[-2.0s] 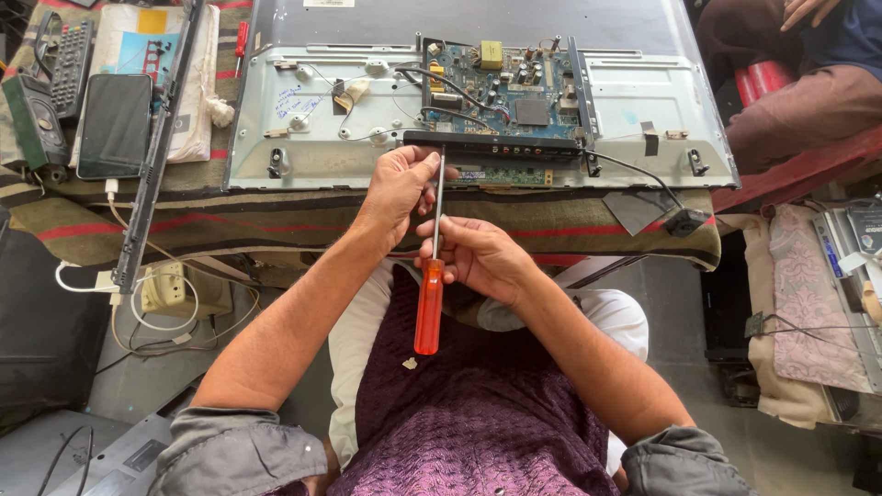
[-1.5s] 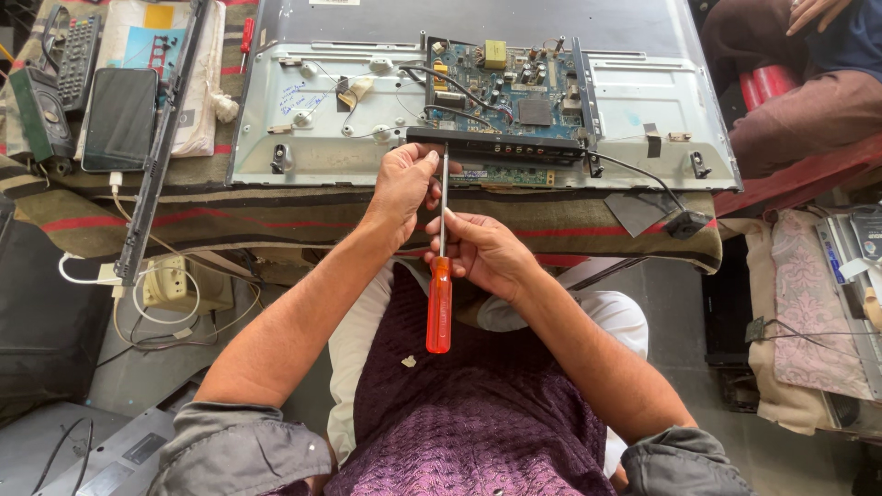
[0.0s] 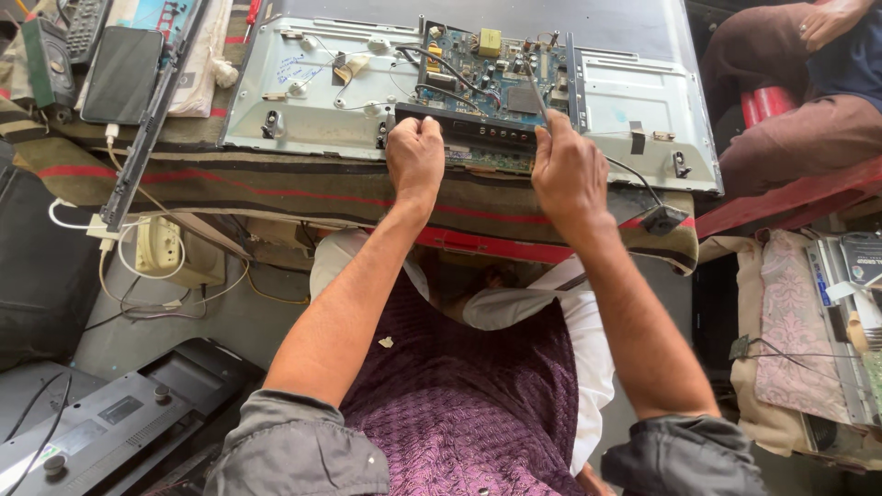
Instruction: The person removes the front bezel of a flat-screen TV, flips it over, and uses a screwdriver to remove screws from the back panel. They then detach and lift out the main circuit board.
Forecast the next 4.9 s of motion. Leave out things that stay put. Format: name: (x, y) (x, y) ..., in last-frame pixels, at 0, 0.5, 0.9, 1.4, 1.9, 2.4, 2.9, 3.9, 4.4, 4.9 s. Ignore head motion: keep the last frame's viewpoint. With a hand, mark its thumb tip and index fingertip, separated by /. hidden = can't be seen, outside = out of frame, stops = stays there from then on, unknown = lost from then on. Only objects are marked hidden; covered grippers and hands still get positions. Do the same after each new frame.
large orange-handled screwdriver: (561, 154) (553, 150) (550, 145) (547, 145) (547, 147) (548, 148) (565, 160) (277, 81) (208, 62) (202, 49)
black plastic port cover strip with holes: (478, 127) (472, 123) (468, 126) (464, 127) (465, 127) (463, 126) (459, 172) (240, 24) (245, 21) (228, 17)
left hand: (430, 117)/(433, 140) (433, 120)/(425, 128) (428, 112)/(424, 127) (430, 120)/(420, 124) (428, 126)/(413, 122) (426, 125)/(419, 134) (355, 124)/(353, 132) (191, 14)/(181, 17) (209, 22)/(205, 17) (352, 66)/(343, 48)
right hand: (541, 127)/(545, 120) (523, 135)/(534, 130) (522, 133)/(533, 124) (520, 134)/(531, 127) (518, 136)/(531, 128) (519, 137)/(531, 129) (528, 147)/(538, 152) (248, 41)/(272, 67) (195, 14)/(202, 19) (445, 48)/(449, 36)

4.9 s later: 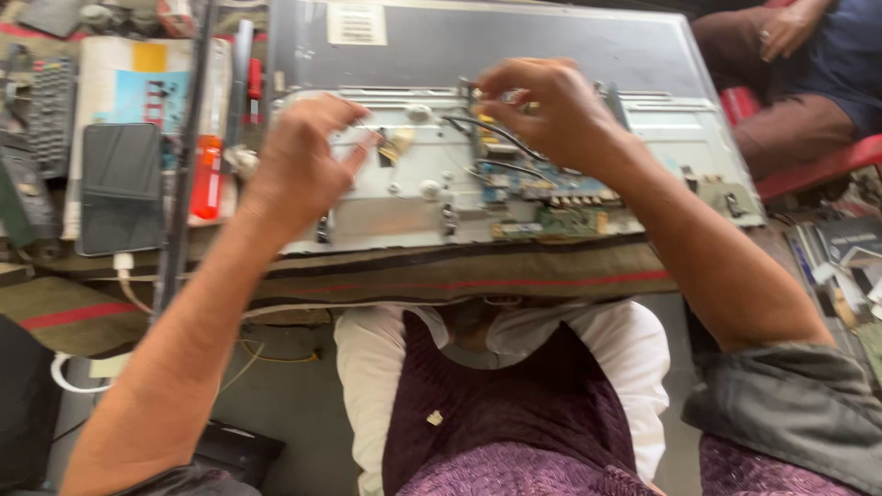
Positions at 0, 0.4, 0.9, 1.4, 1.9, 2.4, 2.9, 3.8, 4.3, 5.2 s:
blue main circuit board with attached cables: (540, 149) (540, 149) (549, 144) (551, 132) (548, 132) (540, 129) (541, 129) (550, 127) stops
small green circuit board with white back: (554, 223) (554, 223) (554, 223) (554, 223) (545, 227) (536, 229) (540, 222) stops
dark narrow side bracket: (613, 110) (613, 110) (629, 132) stops
left hand: (377, 135)/(363, 116) (490, 212)/(492, 164) (485, 197)/(484, 177) (489, 178)/(489, 155) (497, 176)/(464, 187) (517, 216)/(482, 170) (498, 234)/(485, 172) (502, 228)/(497, 166) (506, 225)/(500, 165) (511, 229)/(504, 169)
right hand: (480, 107)/(480, 92) (600, 196)/(603, 168) (591, 194)/(598, 179) (603, 192)/(609, 186) (548, 209)/(551, 200) (538, 212)/(539, 202) (555, 231)/(556, 198) (554, 231)/(554, 194) (548, 210)/(553, 194) (545, 203)/(551, 198)

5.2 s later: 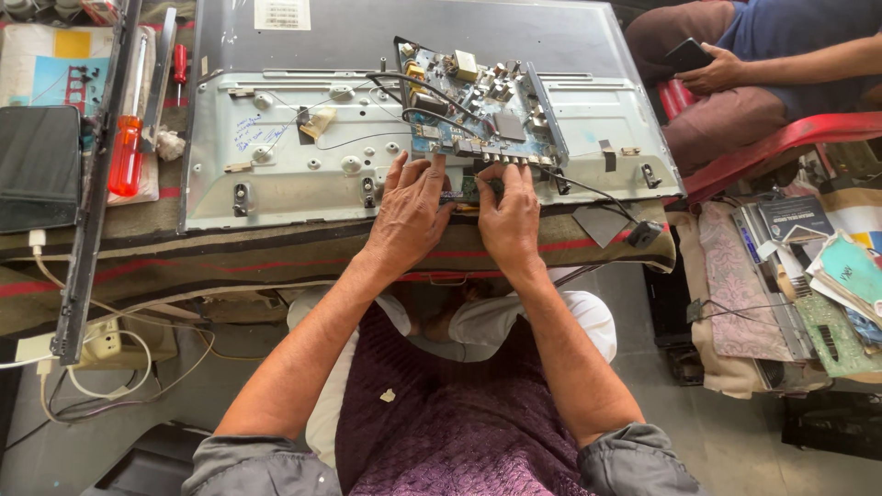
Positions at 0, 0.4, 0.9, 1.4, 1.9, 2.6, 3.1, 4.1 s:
left hand: (451, 206)/(438, 148) (452, 206)/(439, 146) (450, 204)/(440, 143) (450, 204)/(439, 143) (450, 203)/(441, 144) (449, 202)/(441, 142) (443, 187)/(439, 152) (414, 189)/(421, 153)
right hand: (481, 181)/(487, 176) (482, 183)/(488, 175) (482, 182)/(487, 178) (493, 177)/(491, 163) (489, 171)/(484, 163) (489, 165)/(487, 161) (517, 203)/(518, 187) (499, 201)/(498, 177)

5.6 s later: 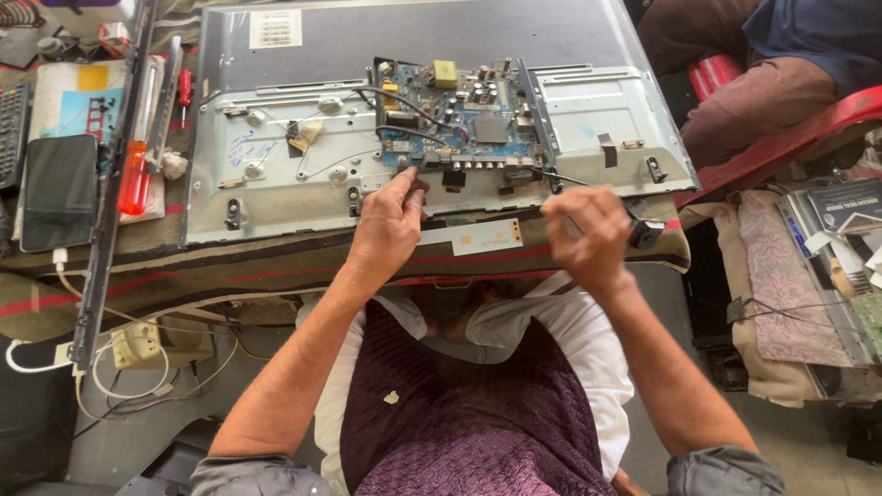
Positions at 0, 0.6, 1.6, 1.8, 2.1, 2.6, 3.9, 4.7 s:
blue main circuit board with attached cables: (458, 116) (458, 116) (464, 126) (461, 125) (462, 124) (460, 125) (444, 129) (438, 151)
dark narrow side bracket: (537, 110) (537, 110) (547, 107) (545, 105) (543, 105) (543, 103) (548, 113) (531, 140)
left hand: (420, 192)/(418, 167) (386, 157)/(390, 158) (399, 130)/(391, 116) (401, 125)/(396, 115) (404, 119)/(398, 111) (404, 123)/(396, 115) (365, 121)/(372, 104) (375, 133)/(386, 118)
right hand: (553, 206)/(553, 207) (533, 160)/(554, 135) (536, 146)/(550, 160) (537, 146)/(551, 156) (534, 135)/(551, 154) (535, 139)/(550, 159) (558, 131)/(561, 136) (495, 117)/(496, 118)

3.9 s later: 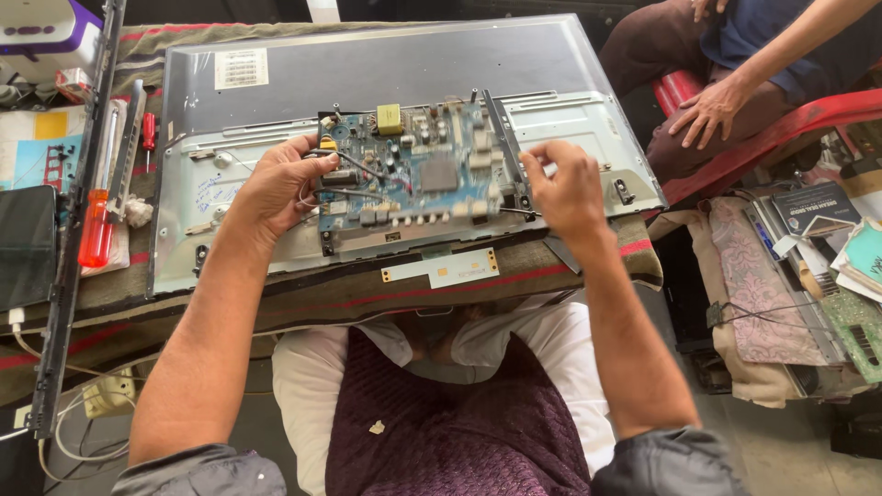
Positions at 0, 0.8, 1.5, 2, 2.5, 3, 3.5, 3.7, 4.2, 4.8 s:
blue main circuit board with attached cables: (411, 165) (408, 188) (406, 188) (405, 188) (407, 148) (421, 105) (467, 57) (494, 47) (498, 37) (496, 32)
dark narrow side bracket: (509, 149) (490, 176) stops
left hand: (334, 157)/(341, 139) (345, 168)/(356, 151) (348, 166)/(357, 155) (349, 166)/(358, 154) (332, 144)/(340, 132) (334, 106)/(342, 97) (345, 113)/(346, 88) (348, 107)/(355, 95) (262, 117)/(278, 101) (180, 138)/(187, 127)
right hand: (525, 157)/(529, 160) (464, 145)/(465, 145) (463, 148)/(463, 155) (468, 139)/(466, 146) (509, 88)/(503, 99) (510, 63)/(498, 76) (570, 3)/(552, 21) outside/(577, 8) outside/(581, 16) outside/(581, 22)

